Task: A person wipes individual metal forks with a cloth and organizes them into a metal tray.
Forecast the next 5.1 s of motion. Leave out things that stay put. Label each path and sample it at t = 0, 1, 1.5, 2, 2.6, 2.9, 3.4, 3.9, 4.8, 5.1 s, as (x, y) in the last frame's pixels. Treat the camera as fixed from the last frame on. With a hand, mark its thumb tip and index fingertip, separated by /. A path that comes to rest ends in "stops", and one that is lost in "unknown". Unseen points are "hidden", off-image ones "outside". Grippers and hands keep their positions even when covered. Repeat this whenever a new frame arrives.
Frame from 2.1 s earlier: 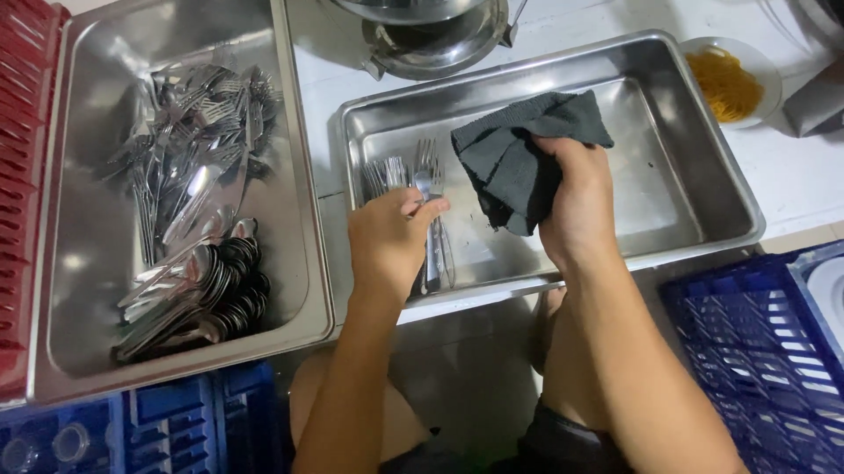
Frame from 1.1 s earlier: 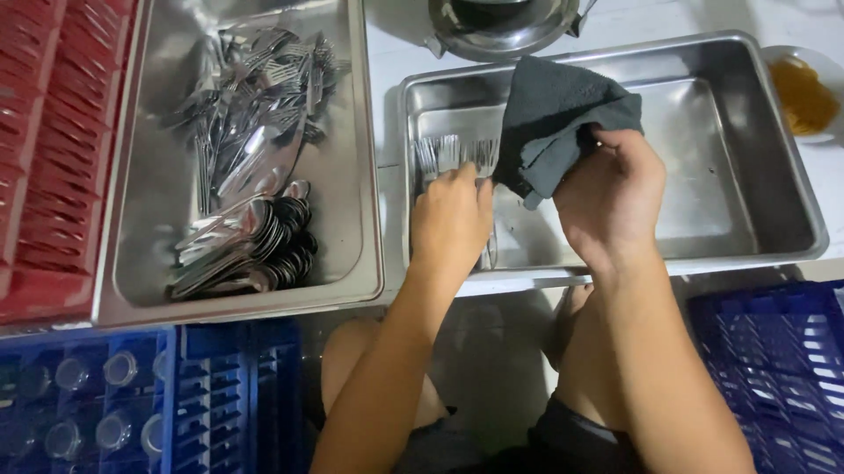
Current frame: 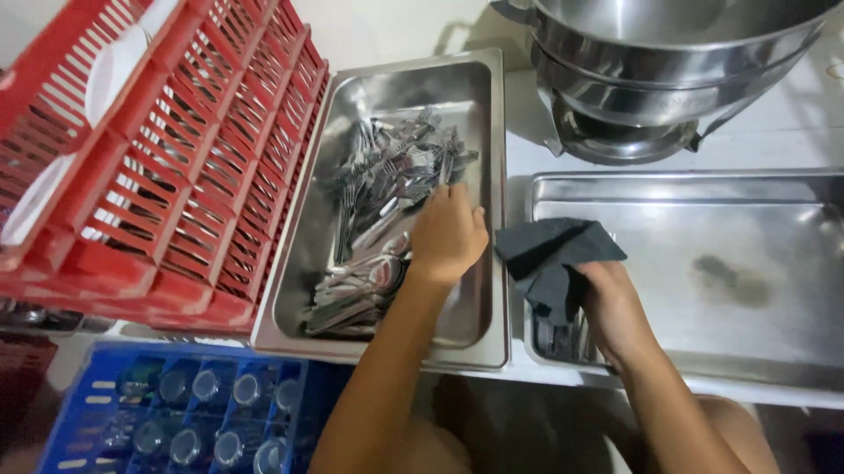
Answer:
dark grey cloth: (554, 261) (567, 257) (634, 244) (672, 271) (732, 296) (758, 301) (773, 293) (763, 284) (751, 302) (761, 297)
metal fork: hidden (438, 158) (606, 209) (635, 299) (676, 319) (703, 314) (708, 305) (699, 301) (727, 285) (726, 282)
left hand: (478, 209)/(463, 194) (460, 179)/(444, 160) (583, 244)/(598, 257) (627, 317)/(633, 312) (659, 343)/(665, 329) (681, 346)/(686, 329) (678, 342)/(688, 321) (672, 335)/(682, 324) (681, 321)/(690, 317) (666, 321)/(688, 307)
right hand: (570, 259)/(564, 240) (587, 261)/(583, 247) (664, 246)/(648, 232) (648, 283)/(666, 280) (699, 297)/(704, 312) (741, 298)/(738, 311) (747, 293)/(752, 308) (734, 283)/(740, 301) (741, 279)/(738, 296) (733, 283)/(725, 274)

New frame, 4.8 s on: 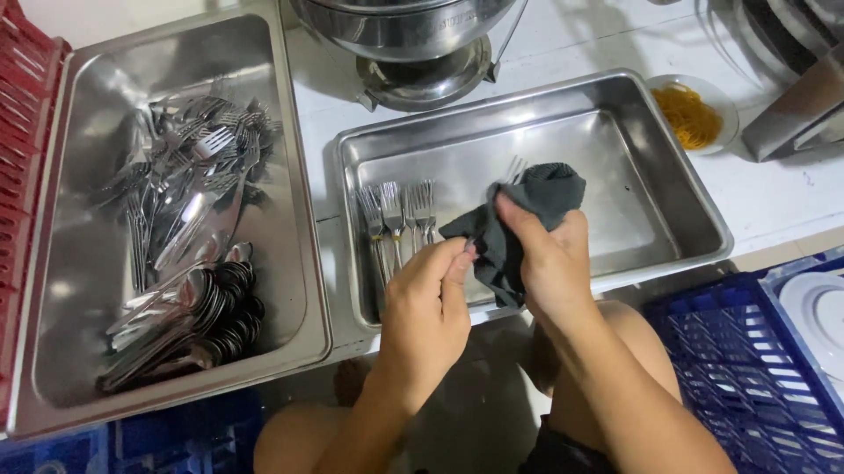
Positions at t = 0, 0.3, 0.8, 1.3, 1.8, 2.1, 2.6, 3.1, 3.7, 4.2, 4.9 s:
dark grey cloth: (517, 221) (522, 214) (518, 215) (517, 218) (517, 214) (518, 213) (503, 220) (527, 195) (489, 223) (478, 257) (487, 255)
metal fork: (491, 211) (493, 207) (489, 207) (488, 206) (493, 205) (489, 212) (459, 207) (492, 227) (470, 196) (452, 233) (443, 211)
left hand: (459, 259)/(469, 252) (453, 262)/(468, 242) (459, 263)/(468, 255) (463, 256)/(472, 249) (463, 253)/(474, 247) (456, 247)/(466, 236) (440, 242)/(442, 220) (480, 257)/(484, 251) (453, 263)/(458, 248) (443, 238)/(463, 228) (436, 222)/(449, 204)
right hand: (505, 200)/(506, 219) (497, 207)/(492, 199) (491, 216)/(489, 191) (478, 214)/(486, 200) (495, 196)/(501, 191) (519, 156)/(511, 181) (474, 197)/(470, 201) (509, 177)/(514, 164) (465, 204)/(467, 207) (462, 231)/(454, 218) (473, 238)/(462, 251)

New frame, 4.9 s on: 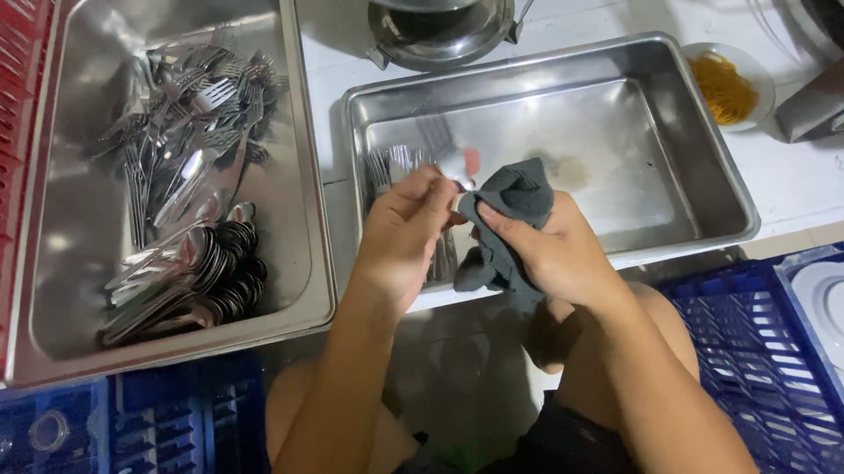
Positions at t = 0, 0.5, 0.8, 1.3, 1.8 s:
dark grey cloth: (506, 226) (513, 243) (567, 202) (597, 180) (498, 174)
metal fork: (462, 178) (432, 173) (434, 186) (434, 197) (430, 194)
left hand: (454, 189)/(468, 171) (421, 163)/(441, 161) (415, 157)/(431, 156) (435, 200)/(439, 210) (428, 193)/(434, 196)
right hand: (493, 208)/(480, 222) (496, 238)/(492, 259) (551, 185)/(548, 177) (651, 117)/(617, 130) (521, 150)/(506, 150)

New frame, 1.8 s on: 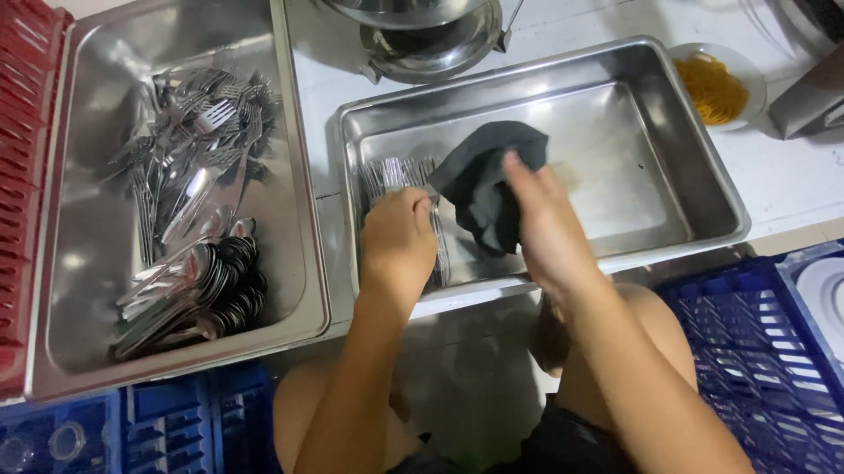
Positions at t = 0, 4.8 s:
dark grey cloth: (485, 179) (410, 180)
left hand: (420, 199)/(427, 201) (356, 302)/(375, 322)
right hand: (504, 155)/(493, 155) (429, 204)/(409, 157)

